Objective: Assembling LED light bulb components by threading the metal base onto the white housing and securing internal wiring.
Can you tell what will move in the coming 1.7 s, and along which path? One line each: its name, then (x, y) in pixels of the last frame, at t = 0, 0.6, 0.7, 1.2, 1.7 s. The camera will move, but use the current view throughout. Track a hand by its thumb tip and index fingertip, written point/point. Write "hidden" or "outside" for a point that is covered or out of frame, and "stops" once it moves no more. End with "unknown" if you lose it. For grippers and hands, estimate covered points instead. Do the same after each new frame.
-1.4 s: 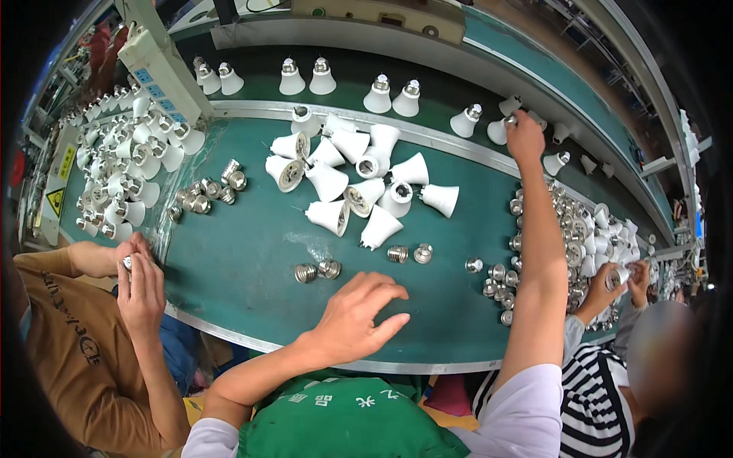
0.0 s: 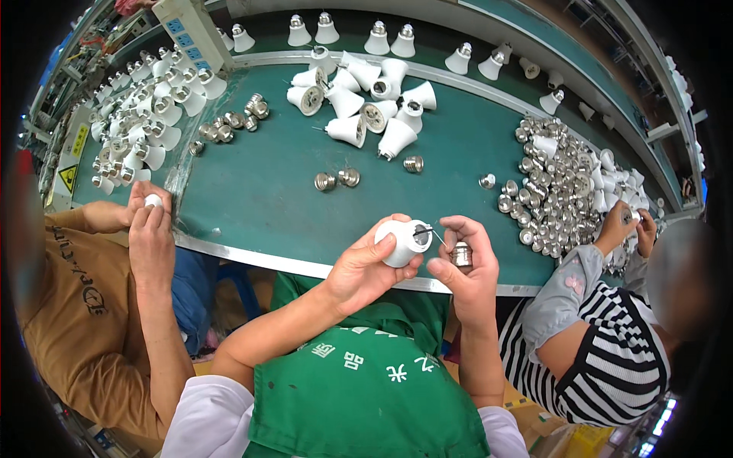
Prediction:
white bulb housing with wires: (402, 242) (421, 267) (428, 262) (435, 257) (440, 262)
metal screw base: (462, 255) (492, 286) (497, 291) (483, 285) hidden
left hand: (388, 230)/(410, 219) (415, 268)/(429, 245) (420, 264)/(432, 237) (437, 270)/(437, 239) (424, 271)/(431, 233)
right hand: (434, 261)/(448, 226) (501, 257)/(495, 257) (473, 276)/(470, 269) (450, 272)/(454, 265) (467, 272)/(467, 266)

